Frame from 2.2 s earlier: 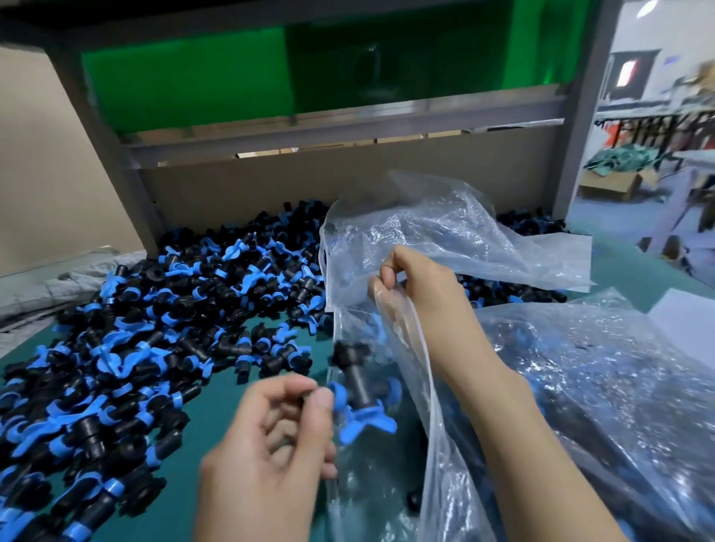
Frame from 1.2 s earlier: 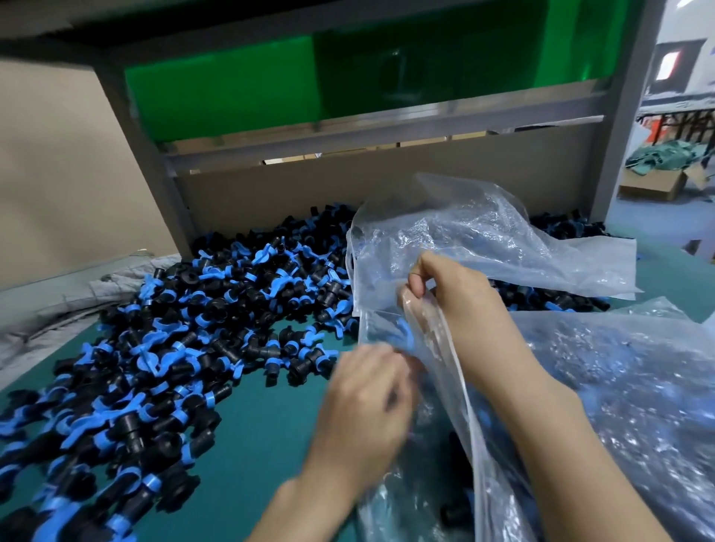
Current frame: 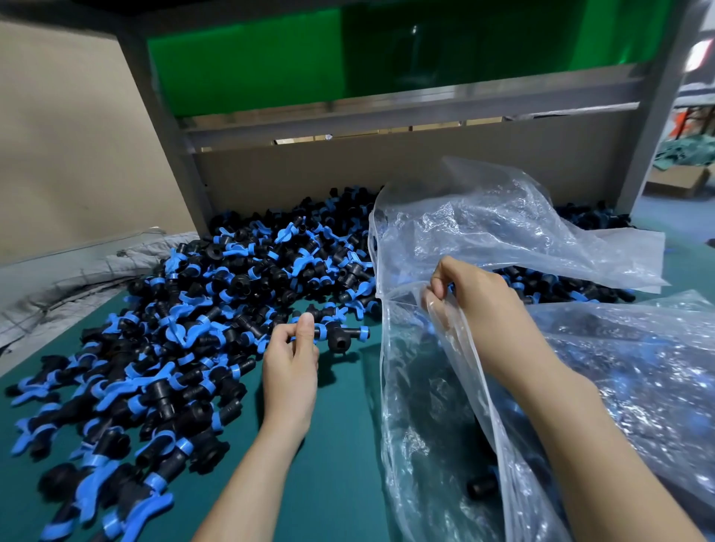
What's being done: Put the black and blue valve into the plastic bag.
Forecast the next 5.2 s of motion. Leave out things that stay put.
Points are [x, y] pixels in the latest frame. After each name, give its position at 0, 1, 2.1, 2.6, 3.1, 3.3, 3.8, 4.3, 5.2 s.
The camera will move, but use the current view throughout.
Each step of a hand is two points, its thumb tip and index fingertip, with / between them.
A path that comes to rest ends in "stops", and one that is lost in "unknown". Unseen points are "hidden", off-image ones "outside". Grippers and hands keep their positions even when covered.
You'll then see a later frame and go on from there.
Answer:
clear plastic bag of valves: [564, 408] [561, 407] [571, 411] [586, 400] [573, 401] [566, 403] [556, 403] stops
black and blue valve: [338, 335] [317, 337] [373, 344] hidden hidden hidden hidden hidden hidden
black and blue valve: [301, 332] [301, 332] [301, 332] [301, 332] [301, 332] [302, 329] [303, 321] [336, 344] [304, 346]
left hand: [303, 314]/[307, 343] [287, 312]/[303, 348] [333, 311]/[354, 325] unknown
right hand: [427, 293]/[444, 301] [426, 294]/[444, 302] [431, 286]/[450, 294] [429, 278]/[448, 279] [425, 284]/[444, 290] [423, 295]/[440, 300] [417, 301]/[440, 310] stops

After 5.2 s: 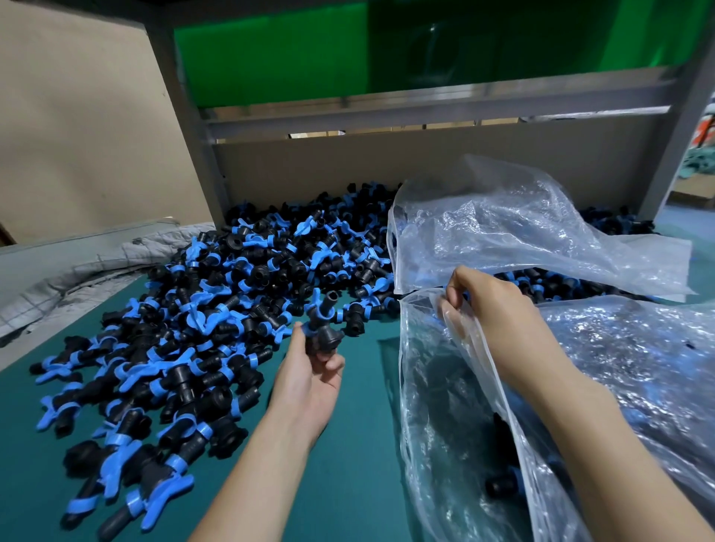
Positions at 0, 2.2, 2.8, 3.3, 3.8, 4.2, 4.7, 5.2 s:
clear plastic bag of valves: [579, 406] [625, 403] [599, 407] [590, 409] [580, 407] stops
black and blue valve: [355, 315] [355, 315] [355, 315] [362, 315] [339, 310] [339, 316] [348, 323] [347, 323]
right hand: [442, 299]/[462, 312] [456, 283]/[468, 282] [444, 297]/[461, 304] [443, 303]/[460, 313] [439, 304]/[457, 315] [435, 305]/[454, 316] stops

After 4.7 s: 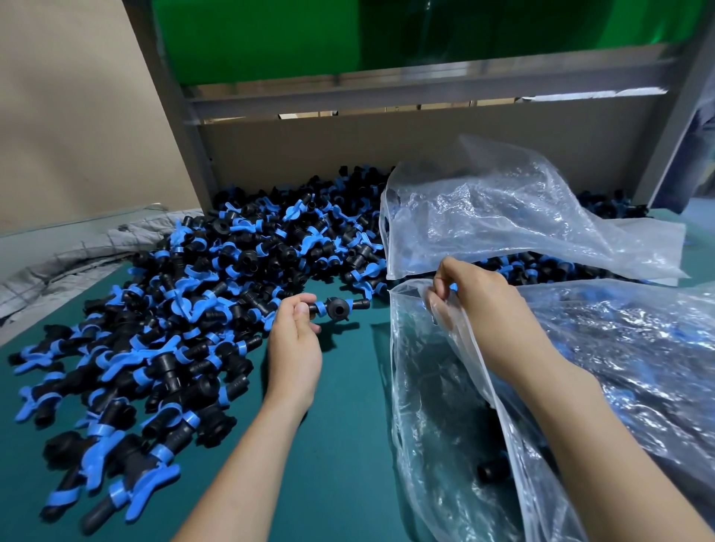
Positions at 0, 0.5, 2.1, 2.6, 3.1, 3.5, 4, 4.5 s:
clear plastic bag of valves: [573, 391] [572, 390] [629, 391] [596, 393] [584, 391] [584, 389] [578, 389] [571, 391]
black and blue valve: hidden hidden [372, 281] [372, 281] [372, 281] [367, 283] [366, 313] [360, 308]
right hand: [429, 292]/[448, 301] [427, 291]/[447, 303] [446, 262]/[460, 266] [438, 268]/[459, 276] [446, 295]/[452, 298] [450, 298]/[454, 301] [439, 291]/[456, 302] [434, 294]/[453, 305]

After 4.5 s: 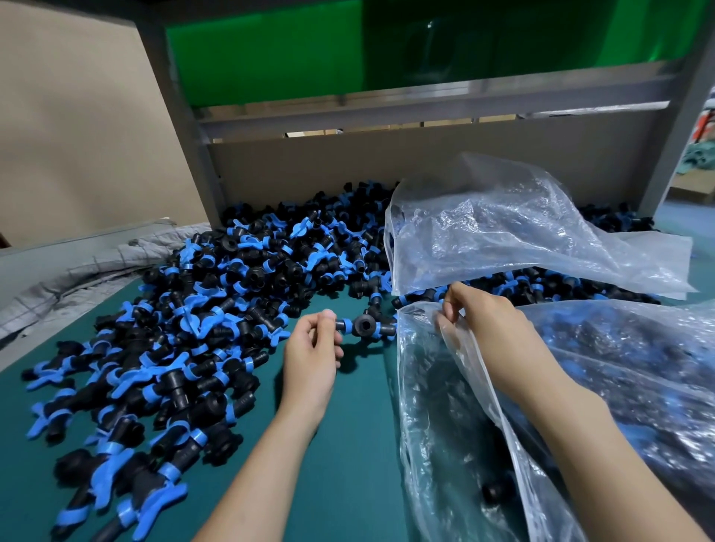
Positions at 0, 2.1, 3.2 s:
clear plastic bag of valves: [579, 410] [640, 418] [590, 411]
black and blue valve: [377, 307] [377, 307] [361, 317]
left hand: [328, 312]/[338, 325] [530, 397]/[519, 380] [331, 318]/[317, 350]
right hand: [439, 311]/[458, 322] [466, 278]/[477, 281] [446, 300]/[463, 311]

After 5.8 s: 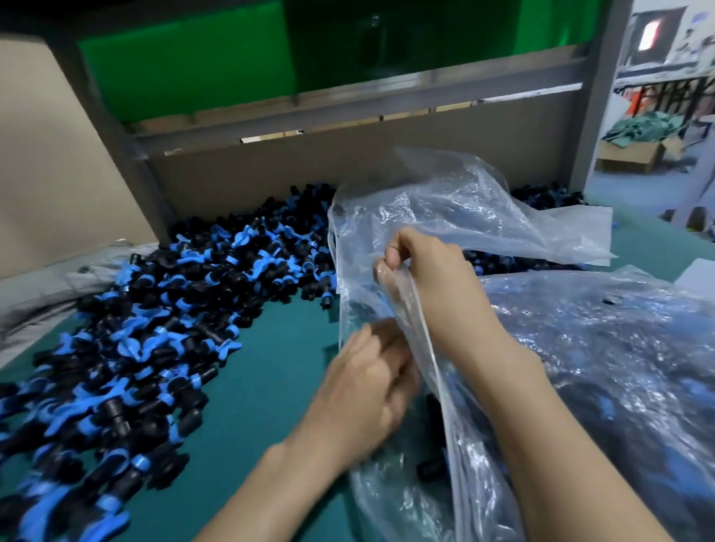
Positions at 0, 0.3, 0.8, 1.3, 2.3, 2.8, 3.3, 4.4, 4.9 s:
clear plastic bag of valves: [542, 386] [521, 387] [510, 382] [508, 385] [538, 392] [557, 407] [524, 395] [512, 388] [508, 387]
black and blue valve: [218, 342] [243, 341] [293, 339] [303, 341] hidden hidden hidden hidden hidden
black and blue valve: hidden hidden [191, 352] [191, 352] [191, 352] [191, 352] [191, 352] [230, 317] [286, 321]
left hand: [447, 387]/[448, 378] [230, 369]/[206, 340] [257, 333]/[268, 336] [261, 335]/[276, 350] [425, 387]/[442, 392] unknown
right hand: [384, 266]/[397, 270] [387, 297]/[398, 303] [381, 296]/[393, 304] [380, 297]/[392, 306] [372, 271]/[385, 278] [388, 253]/[389, 258] [385, 260]/[394, 268] [379, 282]/[391, 292] [381, 290]/[391, 297]

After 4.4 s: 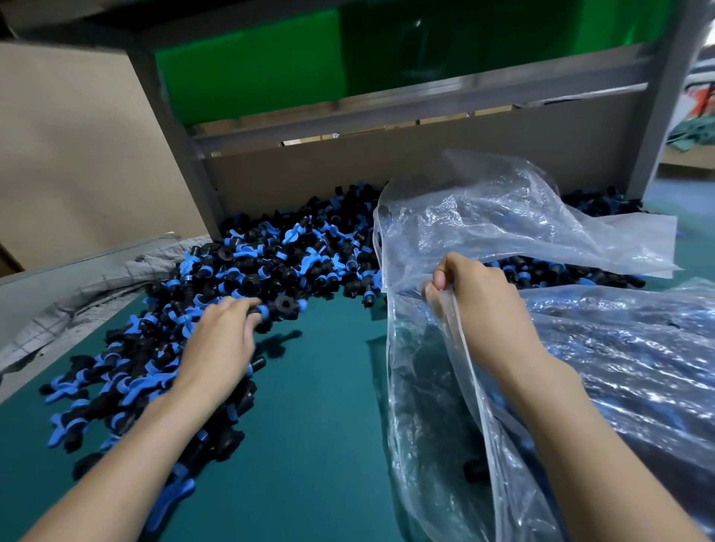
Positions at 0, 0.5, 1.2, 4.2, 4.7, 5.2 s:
clear plastic bag of valves: [570, 397] [566, 395] [560, 393] [683, 454] [563, 397] [542, 393]
black and blue valve: [284, 308] [336, 316] [360, 326] hidden hidden hidden
left hand: [255, 311]/[256, 297] [329, 337]/[327, 324] [338, 334]/[337, 324] [485, 387]/[488, 385] [334, 335]/[313, 302] [165, 432]/[115, 411]
right hand: [432, 283]/[445, 293] [433, 291]/[443, 298] [430, 295]/[441, 304] [453, 273]/[461, 278] [438, 302]/[449, 311] [437, 303]/[449, 311]

